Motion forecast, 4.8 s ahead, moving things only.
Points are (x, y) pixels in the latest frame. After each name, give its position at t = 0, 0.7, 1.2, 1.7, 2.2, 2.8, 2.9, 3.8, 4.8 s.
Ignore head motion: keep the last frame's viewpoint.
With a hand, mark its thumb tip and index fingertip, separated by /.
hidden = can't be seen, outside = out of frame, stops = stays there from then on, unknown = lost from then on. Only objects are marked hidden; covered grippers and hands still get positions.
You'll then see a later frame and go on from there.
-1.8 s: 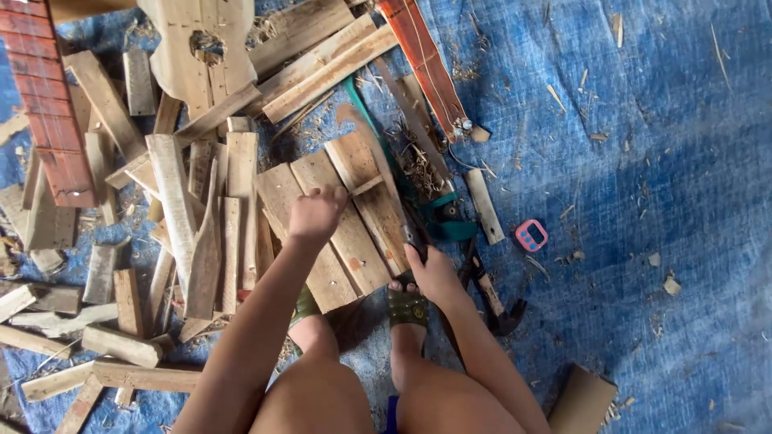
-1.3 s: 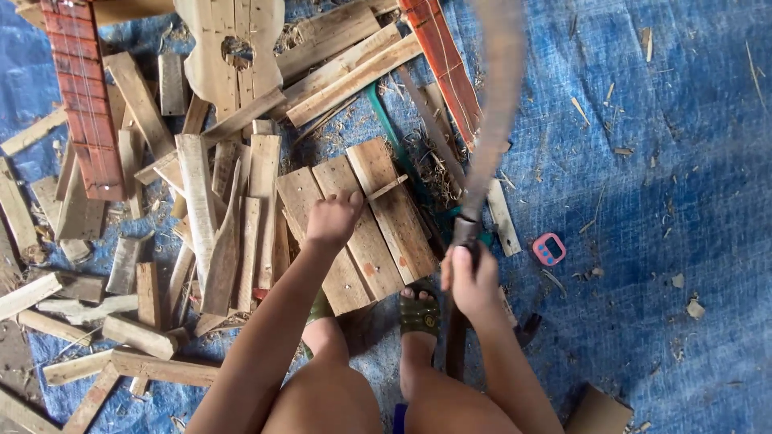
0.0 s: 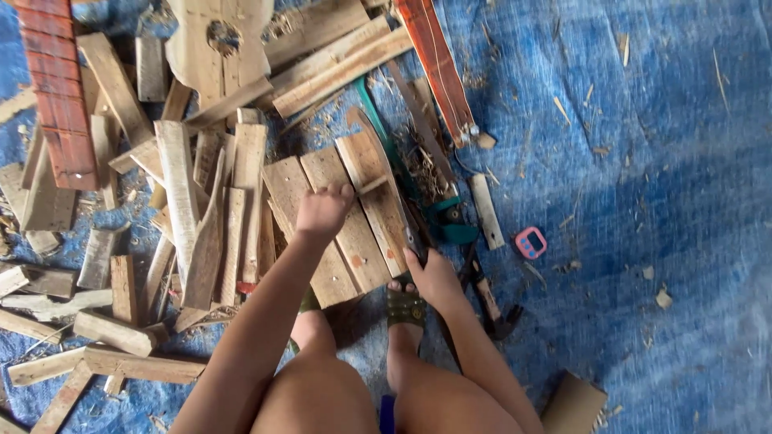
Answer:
long-handled billhook knife: (404, 222) (410, 223) (451, 194) (412, 226) (411, 225) (418, 215) (412, 225) (436, 208) (442, 208)
right hand: (413, 247)/(419, 264) (414, 247)/(418, 265) (442, 233)/(442, 249) (416, 255)/(422, 275) (420, 256)/(426, 274) (414, 247)/(432, 261) (416, 255)/(429, 272) (430, 247)/(439, 254) (431, 246)/(442, 244)

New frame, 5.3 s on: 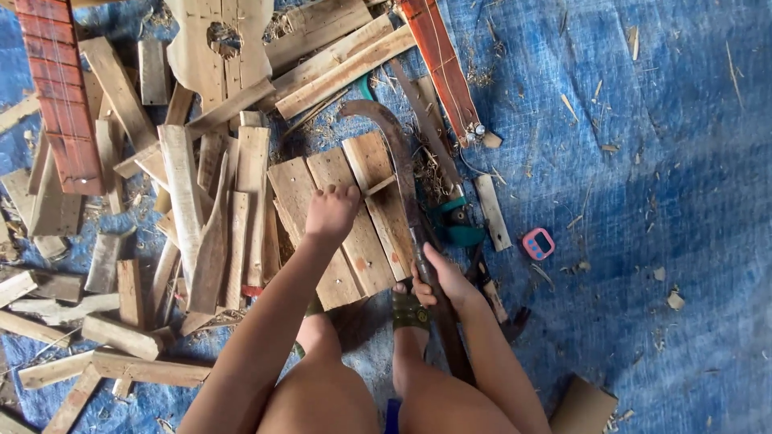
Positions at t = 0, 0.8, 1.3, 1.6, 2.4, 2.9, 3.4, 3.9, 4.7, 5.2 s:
long-handled billhook knife: (414, 222) (413, 224) (416, 225) (413, 228) (414, 226) (432, 207) (411, 222) (440, 208) (412, 224) (415, 225)
right hand: (423, 240)/(416, 276) (417, 251)/(422, 272) (421, 251)/(425, 268) (417, 252)/(414, 281) (417, 255)/(425, 274) (429, 243)/(435, 261) (414, 249)/(422, 264) (429, 246)/(441, 250) (417, 249)/(413, 277) (421, 254)/(429, 271)

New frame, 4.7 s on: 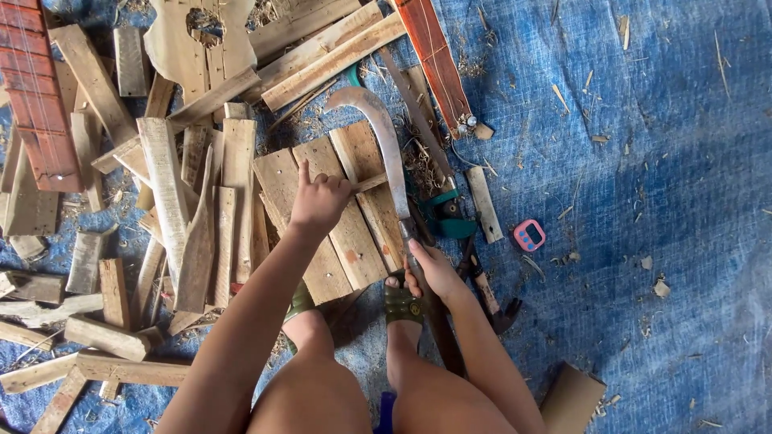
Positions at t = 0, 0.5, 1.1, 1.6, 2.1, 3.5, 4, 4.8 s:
long-handled billhook knife: (404, 216) (407, 216) (401, 209) (406, 210) (421, 193) (400, 217) (421, 208) (412, 220)
left hand: (349, 196)/(339, 192) (348, 198)/(340, 195) (351, 203)/(335, 196) (351, 203)/(338, 196) (350, 207)/(335, 197) (359, 216)/(337, 207) (353, 214)/(335, 201) (348, 209)/(337, 204)
right hand: (409, 241)/(405, 269) (414, 245)/(421, 263) (405, 232)/(405, 259) (411, 239)/(412, 267) (420, 230)/(429, 239) (407, 244)/(409, 261) (418, 242)/(422, 261) (420, 247)/(415, 275)

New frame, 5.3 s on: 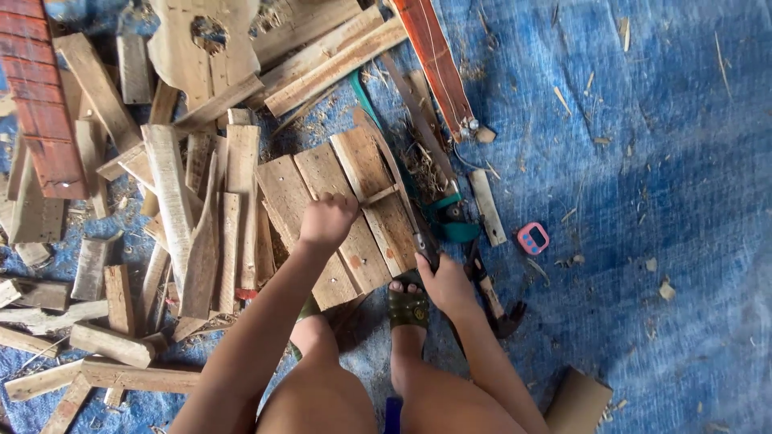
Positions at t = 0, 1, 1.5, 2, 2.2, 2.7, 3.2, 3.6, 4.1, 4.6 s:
long-handled billhook knife: (414, 227) (412, 226) (401, 225) (405, 228) (408, 230) (449, 213) (407, 227) (437, 211) (410, 222) (412, 225)
right hand: (420, 252)/(430, 273) (416, 252)/(429, 268) (409, 248)/(406, 277) (412, 252)/(422, 273) (414, 253)/(416, 278) (439, 241)/(449, 246) (417, 247)/(409, 280) (434, 239)/(439, 251) (419, 248)/(415, 274) (416, 249)/(427, 268)

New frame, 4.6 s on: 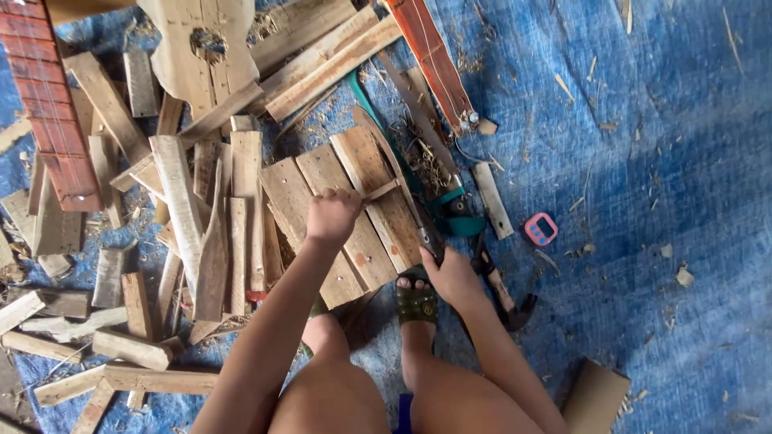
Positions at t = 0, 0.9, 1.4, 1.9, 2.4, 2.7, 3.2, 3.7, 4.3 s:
long-handled billhook knife: (419, 223) (421, 212) (427, 209) (413, 222) (442, 204) (412, 223) (405, 217) (413, 222) (415, 220)
right hand: (423, 247)/(435, 266) (413, 249)/(434, 260) (426, 243)/(429, 268) (418, 251)/(427, 268) (443, 242)/(444, 251) (415, 250)/(419, 273) (411, 245)/(411, 266) (419, 245)/(429, 260) (422, 248)/(429, 268)

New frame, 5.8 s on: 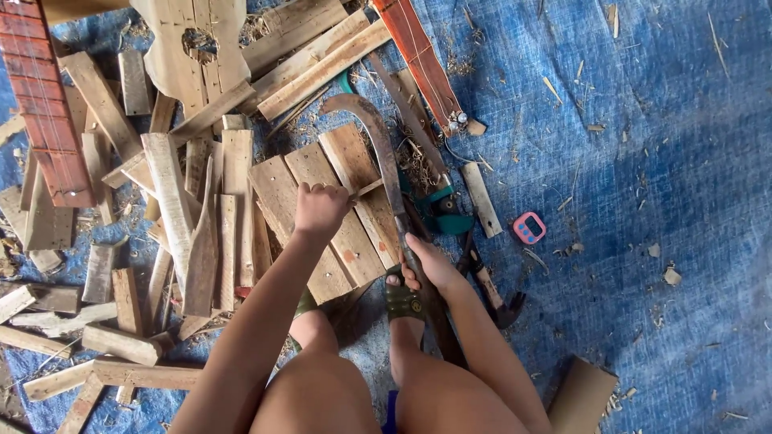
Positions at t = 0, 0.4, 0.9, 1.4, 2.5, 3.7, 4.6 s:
long-handled billhook knife: (399, 212) (399, 214) (422, 195) (405, 222) (406, 203) (401, 220) (410, 213)
right hand: (405, 233)/(401, 261) (399, 245)/(406, 263) (429, 229)/(429, 256) (414, 245)/(412, 267) (410, 235)/(418, 247) (408, 245)/(415, 263) (418, 239)/(427, 262)

